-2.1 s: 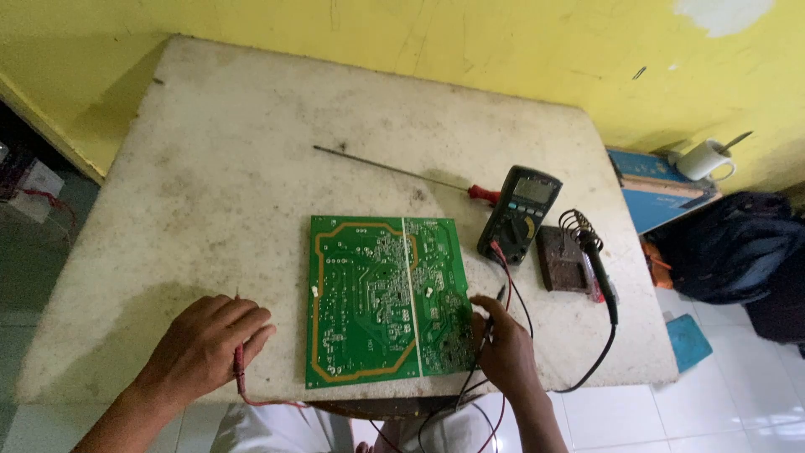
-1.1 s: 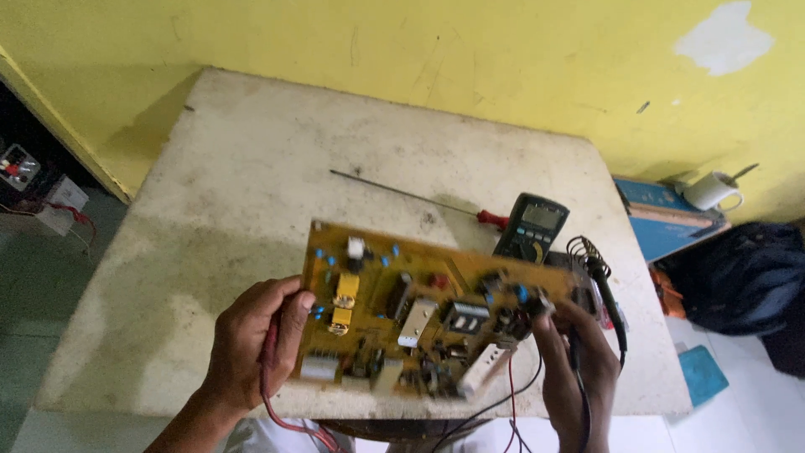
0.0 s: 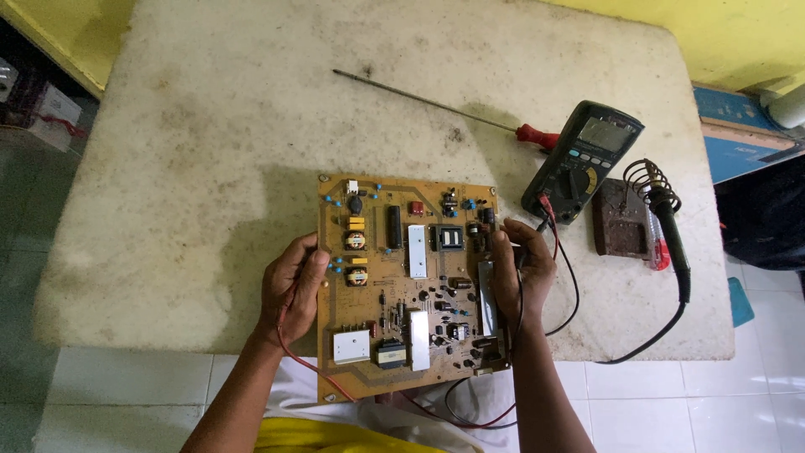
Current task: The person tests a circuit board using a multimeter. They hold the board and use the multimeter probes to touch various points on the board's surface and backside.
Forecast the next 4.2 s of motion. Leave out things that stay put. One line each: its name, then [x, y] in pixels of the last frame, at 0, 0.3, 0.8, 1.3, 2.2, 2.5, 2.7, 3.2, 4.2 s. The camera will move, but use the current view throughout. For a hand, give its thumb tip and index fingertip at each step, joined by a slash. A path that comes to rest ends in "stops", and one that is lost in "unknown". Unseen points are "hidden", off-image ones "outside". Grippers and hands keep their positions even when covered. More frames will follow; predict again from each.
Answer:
green and tan circuit board: [410, 282] [405, 294] [402, 294] [404, 295] [425, 325] [447, 352] [460, 357] [461, 376] [420, 398]
red multimeter probe: [291, 293] [287, 311] [281, 313] [283, 314] [307, 378] [343, 432] hidden hidden hidden
black multimeter probe: [526, 249] [522, 248] [523, 251] [524, 251] [501, 291] [545, 335] [554, 381] [554, 426] [535, 384]
left hand: [318, 253]/[331, 251] [318, 274]/[326, 244] [309, 273]/[315, 243] [313, 276]/[321, 243] [345, 312]/[353, 276] [383, 379]/[402, 343] [387, 406]/[395, 381] [366, 431]/[383, 427] [322, 426]/[321, 439]
right hand: [500, 233]/[508, 221] [490, 234]/[499, 224] [494, 235]/[500, 226] [497, 237]/[497, 229] [450, 325]/[442, 283] [476, 363]/[474, 355] [479, 387]/[475, 387] [470, 415]/[467, 411] [435, 421]/[466, 378]

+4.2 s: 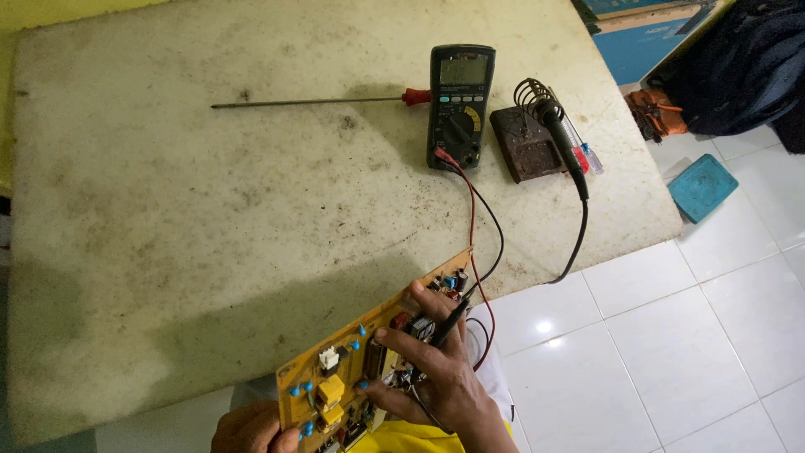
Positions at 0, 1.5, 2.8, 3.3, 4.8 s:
green and tan circuit board: [371, 371] [383, 347] [357, 318] [342, 239] [341, 241]
red multimeter probe: hidden hidden [224, 350] [229, 293] [266, 205]
black multimeter probe: [450, 321] [435, 280] [481, 346] [466, 247] [474, 258]
left hand: [286, 426]/[289, 438] [313, 387]/[329, 357] [257, 298]/[269, 293] [240, 248]/[249, 236] [320, 209]/[265, 152]
right hand: [369, 385]/[381, 337] [395, 354]/[381, 300] [427, 361]/[446, 328] [416, 256]/[437, 223] [412, 262]/[445, 232]

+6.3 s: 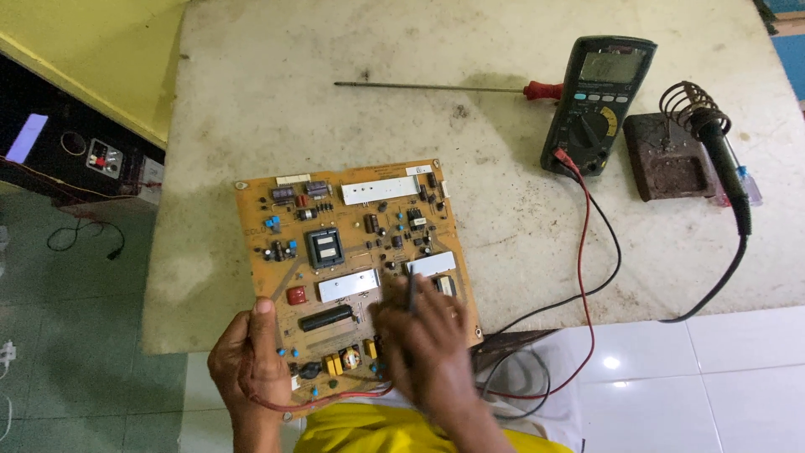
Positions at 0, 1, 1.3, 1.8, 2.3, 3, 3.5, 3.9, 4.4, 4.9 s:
green and tan circuit board: [357, 284] [353, 282] [353, 277] [339, 275] [337, 274] [341, 274] [366, 265] [384, 214] stops
red multimeter probe: [248, 365] [238, 402] [239, 399] [239, 386] [241, 385] [240, 389] [247, 353] [282, 286] [292, 283] [293, 284]
black multimeter probe: [410, 296] [430, 333] [430, 329] [432, 326] [430, 337] [428, 327] [437, 315] [449, 261] [441, 261] [441, 257]
left hand: [260, 305]/[264, 352] [245, 334]/[258, 370] [243, 329]/[262, 351] [248, 324]/[256, 359] [249, 320]/[258, 354] [248, 319]/[258, 350] [263, 291]/[266, 328] [291, 241]/[295, 273] [297, 240]/[305, 266] [296, 239]/[305, 269]
right hand: [386, 329]/[380, 318] [365, 389]/[403, 359] [366, 383]/[401, 352] [363, 389]/[411, 353] [375, 382]/[411, 361] [375, 380]/[414, 353] [379, 367]/[419, 338] [400, 301]/[426, 285] [397, 304]/[418, 280] [394, 295]/[423, 286]

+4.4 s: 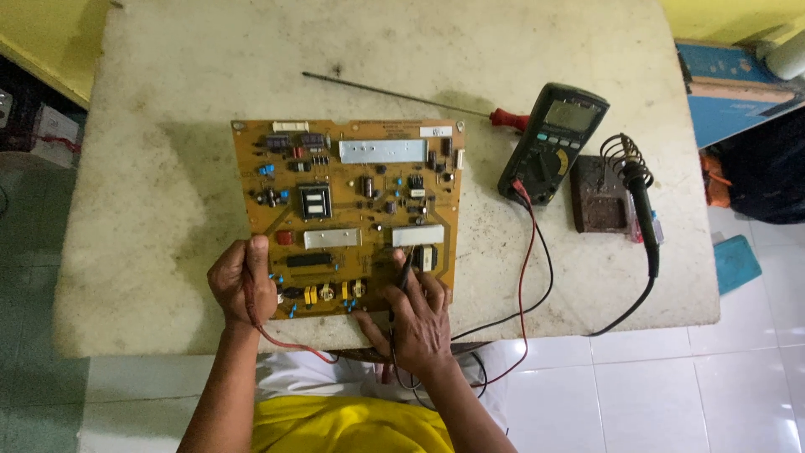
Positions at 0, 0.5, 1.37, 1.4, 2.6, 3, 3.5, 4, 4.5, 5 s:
black multimeter probe: [405, 273] [407, 271] [447, 280] [445, 278] [417, 326] [374, 328] [427, 285] [417, 272] [407, 292] [369, 273]
right hand: [359, 313]/[381, 290] [357, 306]/[388, 299] [409, 295]/[424, 287] [403, 294]/[422, 286] [377, 333]/[395, 341] [340, 350]/[351, 350] [385, 297]/[397, 297] [378, 284]/[393, 288] [370, 295]/[383, 307] [323, 303]/[344, 303]

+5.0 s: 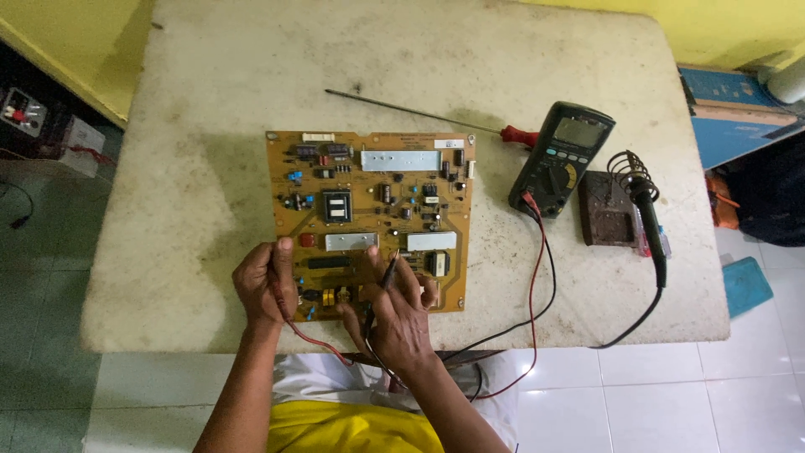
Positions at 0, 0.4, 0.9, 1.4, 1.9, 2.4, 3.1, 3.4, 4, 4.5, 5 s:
red multimeter probe: [275, 287] [279, 285] [278, 285] [280, 284] [277, 283] [273, 287] [272, 291] [269, 293] [266, 295] [350, 212] [392, 231]
black multimeter probe: [387, 276] [372, 262] [358, 259] [328, 228] [328, 235] [413, 278] [496, 273] [492, 269] [490, 208] [497, 220] [502, 226]
left hand: [281, 241]/[287, 268] [282, 240]/[293, 263] [284, 240]/[291, 265] [280, 240]/[287, 267] [286, 242]/[291, 265] [281, 243]/[278, 275] [279, 243]/[288, 266] [279, 247]/[281, 271] [274, 251]/[271, 280] [371, 148]/[377, 126] [411, 178]/[414, 143]
right hand: [343, 303]/[363, 303] [323, 295]/[349, 289] [307, 298]/[335, 287] [305, 266]/[312, 260] [307, 261]/[310, 264] [376, 294]/[376, 292] [472, 258]/[482, 266] [473, 253]/[476, 242] [457, 193]/[472, 175] [456, 199]/[485, 181] [476, 210]/[487, 193]

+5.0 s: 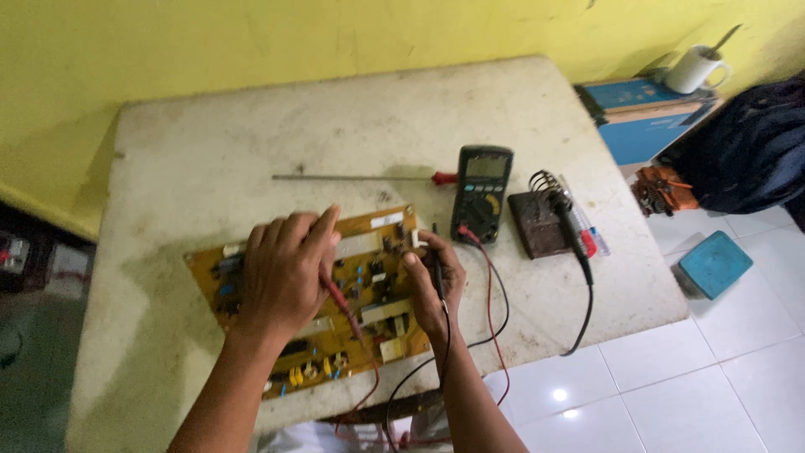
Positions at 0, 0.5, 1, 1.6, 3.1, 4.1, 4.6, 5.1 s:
green and tan circuit board: [321, 299] [329, 313] [330, 319] [331, 317] [326, 298] [335, 293] stops
red multimeter probe: [332, 289] [333, 319] [333, 337] [335, 334] [331, 278] [256, 406] stops
black multimeter probe: [436, 262] [442, 265] [446, 276] [446, 274] [443, 318] stops
left hand: [338, 241]/[336, 212] [339, 263]/[343, 233] [338, 276]/[344, 247] [341, 272]/[345, 245] [338, 232]/[336, 210] [262, 360]/[265, 334] stops
right hand: [409, 254]/[418, 236] [407, 264]/[417, 235] [416, 275]/[419, 247] [403, 282]/[418, 244] [419, 309]/[420, 299] stops

